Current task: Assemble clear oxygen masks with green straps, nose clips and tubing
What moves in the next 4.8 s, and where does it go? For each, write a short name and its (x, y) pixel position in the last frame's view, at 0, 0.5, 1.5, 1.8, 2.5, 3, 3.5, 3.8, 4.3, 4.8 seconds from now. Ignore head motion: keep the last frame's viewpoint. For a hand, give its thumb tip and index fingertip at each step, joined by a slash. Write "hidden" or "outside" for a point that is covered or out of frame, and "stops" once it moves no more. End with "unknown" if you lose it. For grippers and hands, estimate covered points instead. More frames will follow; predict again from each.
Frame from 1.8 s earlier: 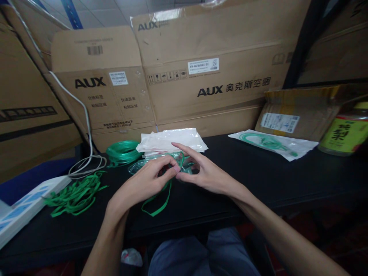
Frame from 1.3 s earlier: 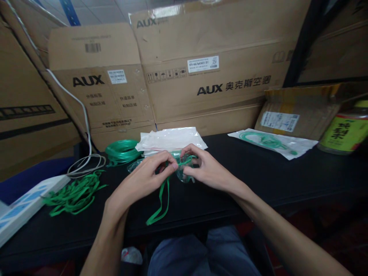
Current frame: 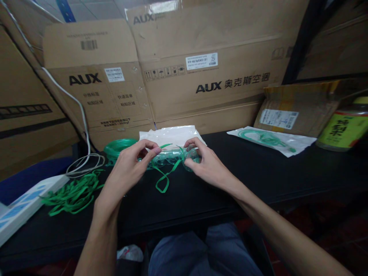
green elastic strap: (165, 176) (165, 194) (162, 206) (163, 203) (164, 206) (173, 209) (60, 163) (87, 183) (102, 182) (102, 182)
clear oxygen mask: (190, 157) (185, 160) (189, 157) (186, 159) (181, 162) (196, 154) (191, 156) (190, 157) (186, 160) (208, 135)
left hand: (162, 151)/(160, 154) (178, 163)/(175, 165) (181, 172)/(173, 181) (176, 162)/(172, 173) (177, 165)/(169, 178) (181, 168)/(174, 180) (52, 147)/(50, 148) (69, 178)/(60, 185) (97, 165)/(95, 164) (180, 145)/(180, 145)
right hand: (188, 160)/(185, 150) (180, 167)/(176, 153) (185, 164)/(179, 151) (183, 165)/(176, 152) (179, 169)/(168, 155) (193, 160)/(188, 146) (188, 161)/(184, 149) (187, 162)/(182, 150) (180, 162)/(174, 150) (202, 143)/(199, 127)

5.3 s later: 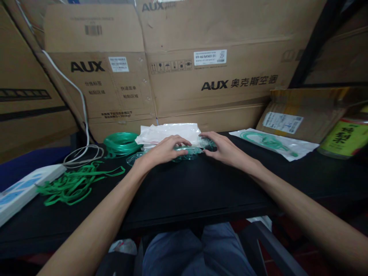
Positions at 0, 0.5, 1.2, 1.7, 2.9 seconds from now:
clear oxygen mask: (208, 143) (202, 151) (202, 155) (200, 156) (198, 150)
left hand: (189, 152)/(192, 146) (189, 152)/(191, 147) (188, 155)/(190, 149) (188, 155)/(189, 150) (139, 158)/(143, 152)
right hand: (204, 150)/(197, 136) (202, 157)/(193, 144) (197, 158)/(189, 150) (196, 158)/(187, 150) (198, 151)/(195, 147)

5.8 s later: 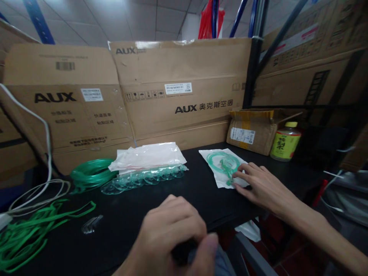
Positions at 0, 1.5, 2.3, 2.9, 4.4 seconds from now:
white and clear packaging pouch: (226, 166) (225, 177) (233, 175) (229, 169) (149, 152)
clear oxygen mask with green strap: (227, 166) (227, 166) (227, 174) (233, 174) (227, 172)
left hand: (207, 239)/(204, 247) (220, 183)/(221, 187) (210, 171)/(207, 167) (212, 151)/(210, 152) (127, 157)/(129, 154)
right hand: (236, 181)/(234, 178) (238, 202)/(225, 194) (228, 187)/(231, 172) (230, 185)/(227, 182) (236, 180)/(232, 179)

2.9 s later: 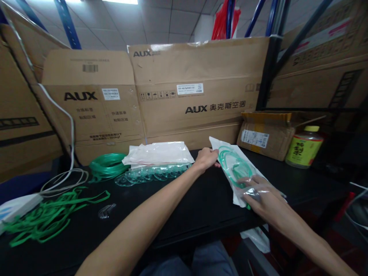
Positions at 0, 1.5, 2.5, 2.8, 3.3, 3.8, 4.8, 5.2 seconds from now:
white and clear packaging pouch: (239, 170) (159, 149) (164, 154) (163, 154) (165, 152) (169, 152) (164, 155) (163, 154)
clear oxygen mask with green strap: (243, 176) (236, 175) (236, 175) (235, 174) (235, 174) (236, 177) (236, 175) (237, 178)
coiled green tubing: (235, 166) (225, 167) (224, 167) (224, 167) (224, 166) (224, 173) (225, 178) (222, 176)
left hand: (221, 152)/(219, 153) (139, 152)/(141, 149) (147, 164)/(146, 156) (149, 168)/(145, 157) (155, 161)/(148, 157) (175, 150)/(174, 144) (189, 145)/(182, 141) (233, 198)/(230, 188)
right hand: (239, 187)/(235, 184) (246, 183)/(241, 181) (244, 183)/(238, 180) (244, 182)/(240, 181) (246, 182)/(241, 180) (240, 189)/(236, 188) (255, 186)/(240, 180) (251, 184)/(229, 174)

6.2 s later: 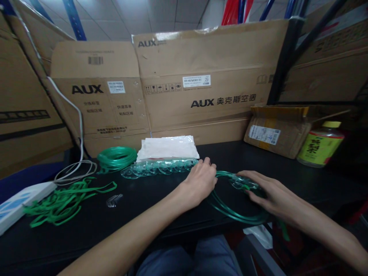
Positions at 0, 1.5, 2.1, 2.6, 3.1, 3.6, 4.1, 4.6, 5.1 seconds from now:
clear oxygen mask with green strap: (243, 183) (179, 179) (180, 181) (180, 183) (181, 184) (182, 184) (185, 182) (186, 185) (186, 185)
coiled green tubing: (237, 198) (176, 205) (173, 198) (174, 201) (172, 204) (172, 206) (172, 204) (173, 205) (175, 208)
left hand: (216, 178)/(215, 173) (168, 180)/(172, 173) (159, 177)/(165, 178) (166, 180)/(172, 172) (163, 182)/(163, 181) (168, 181)/(174, 174) (174, 179)/(177, 174) (175, 182)/(177, 178) (173, 182)/(174, 180)
right hand: (246, 189)/(235, 176) (172, 187)/(175, 179) (171, 185)/(177, 183) (171, 191)/(176, 193) (171, 186)/(175, 189) (172, 182)/(175, 188) (174, 175)/(177, 180) (176, 179)/(179, 184) (177, 178)/(184, 186)

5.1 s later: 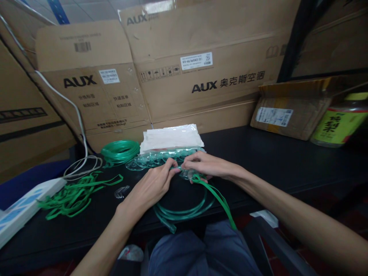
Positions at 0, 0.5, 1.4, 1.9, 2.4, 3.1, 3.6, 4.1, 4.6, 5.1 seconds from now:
clear oxygen mask with green strap: (192, 173) (193, 174) (194, 168) (199, 174) (211, 167) (216, 170) (212, 166) (220, 170) stops
coiled green tubing: (182, 196) (182, 199) (183, 205) (183, 206) (179, 204) (180, 200) (180, 202) (178, 201) (173, 202) (173, 205)
left hand: (178, 171)/(179, 169) (174, 169)/(178, 173) (174, 168)/(178, 172) (178, 170)/(182, 174) (172, 166)/(176, 167) (176, 173)/(180, 165) (178, 177)/(184, 169) (173, 177)/(178, 172) (168, 176)/(173, 171) (169, 181)/(175, 177)
right hand: (182, 167)/(189, 174) (181, 169)/(184, 176) (183, 170)/(180, 167) (187, 167)/(194, 176) (201, 167)/(199, 169) (206, 164)/(205, 170) (199, 159)/(206, 161) (141, 261)/(150, 247) (162, 243)/(156, 238) (210, 214)/(194, 224)

